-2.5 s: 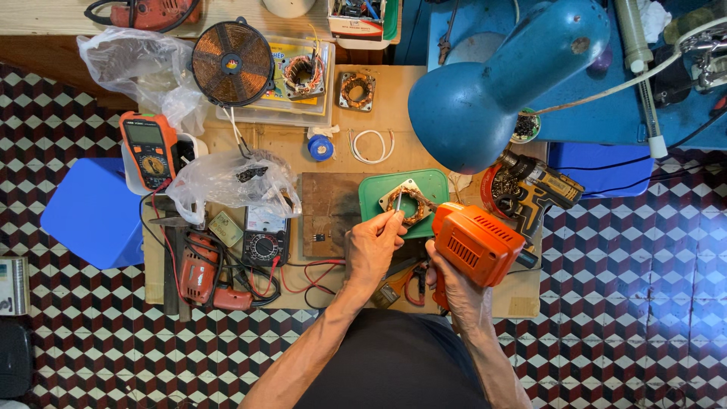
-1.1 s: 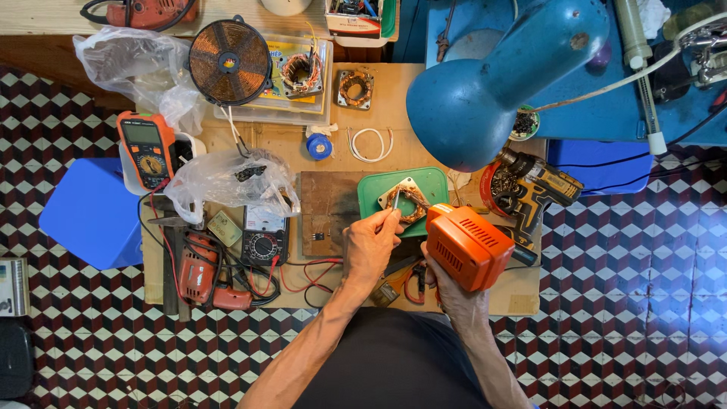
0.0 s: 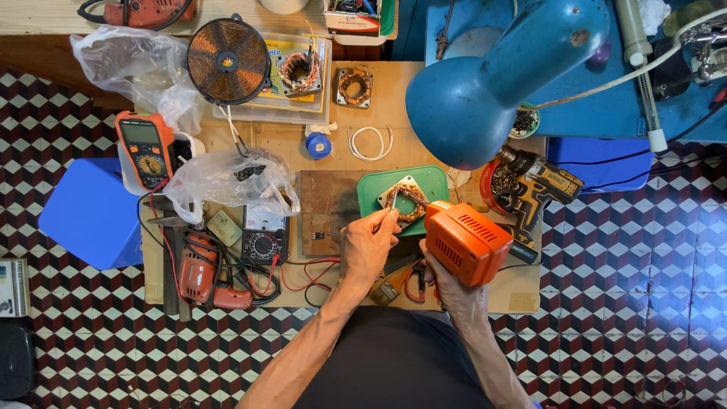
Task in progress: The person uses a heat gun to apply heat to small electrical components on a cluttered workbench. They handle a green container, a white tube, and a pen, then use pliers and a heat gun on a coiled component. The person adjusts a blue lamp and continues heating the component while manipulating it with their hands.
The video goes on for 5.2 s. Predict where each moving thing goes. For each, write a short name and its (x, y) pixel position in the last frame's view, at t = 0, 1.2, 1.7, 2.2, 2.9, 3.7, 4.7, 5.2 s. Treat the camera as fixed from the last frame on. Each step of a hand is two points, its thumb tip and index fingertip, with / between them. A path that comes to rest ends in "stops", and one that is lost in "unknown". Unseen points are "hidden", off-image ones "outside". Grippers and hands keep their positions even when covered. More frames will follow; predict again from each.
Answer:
orange soldering gun: (466, 243) (472, 243) (481, 241) (481, 233) (478, 230) (483, 235) (485, 236) (533, 248)
left hand: (395, 213)/(398, 211) (397, 210)/(399, 208) (392, 202)/(391, 204) (390, 199)/(390, 189) (392, 202)/(397, 200) (385, 208)/(392, 213) (383, 206)/(391, 209) (385, 202)/(392, 206)
right hand: (423, 251)/(448, 224) (426, 250)/(448, 223) (432, 249)/(433, 243) (433, 242)/(437, 236) (429, 239)/(433, 237) (434, 242)/(437, 235) (434, 246)/(436, 239) (480, 252)/(482, 241)

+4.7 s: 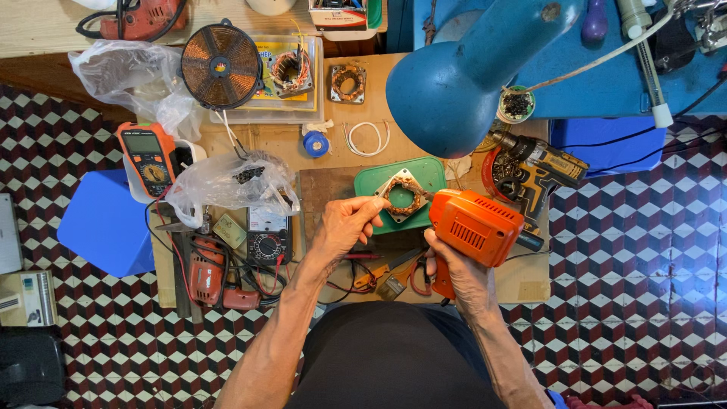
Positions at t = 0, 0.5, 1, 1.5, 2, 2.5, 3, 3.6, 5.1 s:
orange soldering gun: (475, 227) (524, 238) (585, 120) (567, 77) (574, 82) stops
metal tweezers: (382, 197) (381, 196) (383, 191) (387, 203) (389, 210) (388, 211) (386, 208) (394, 206) (356, 195)
left hand: (378, 203)/(388, 206) (381, 199)/(389, 203) (380, 200)/(390, 202) (383, 216)/(392, 219) (385, 221)/(393, 219) (386, 219)/(394, 219) (381, 216)/(384, 211) (390, 217)/(401, 220) (356, 204)/(366, 204)
right hand: (430, 241)/(432, 234) (477, 244)/(480, 234) (602, 131)/(609, 100) (610, 97)/(611, 83) (402, 202)/(399, 185) (406, 196)/(406, 191) (408, 195)/(411, 190) (407, 199)/(411, 196) (476, 215)/(474, 202)

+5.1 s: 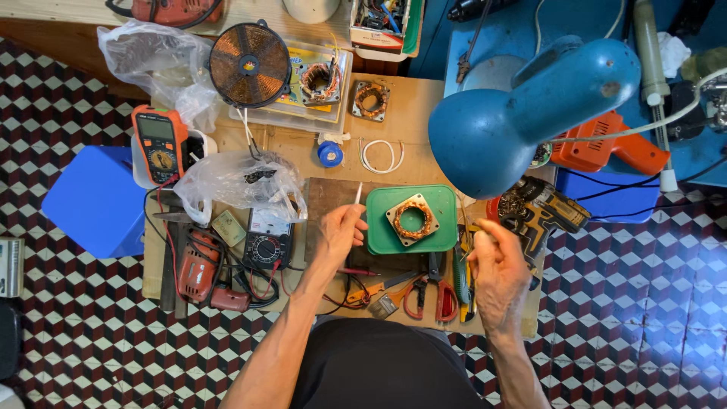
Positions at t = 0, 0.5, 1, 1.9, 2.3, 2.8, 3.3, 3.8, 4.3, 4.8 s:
metal tweezers: (357, 199) (342, 238) (354, 258) (454, 222) hidden hidden hidden hidden hidden hidden
thin pale insulating tube: hidden hidden hidden hidden hidden (454, 227) (419, 241) (431, 248) (355, 197) (394, 185)
left hand: (356, 207)/(365, 209) (340, 216)/(344, 216) (317, 189)/(326, 194) (345, 191)/(349, 198) (335, 238)/(337, 234) (401, 243)/(408, 234) (401, 267)/(403, 262) (411, 269)/(401, 263) (362, 215)/(362, 207) (391, 202)/(395, 193)
right hand: (481, 236)/(479, 222) (412, 250)/(406, 253) (364, 285)/(365, 297) (448, 235)/(450, 233) (454, 194)/(459, 196) (447, 241)/(441, 230) (424, 248)/(414, 233) (430, 253)/(418, 247) (431, 237)/(426, 227) (433, 218)/(438, 204)

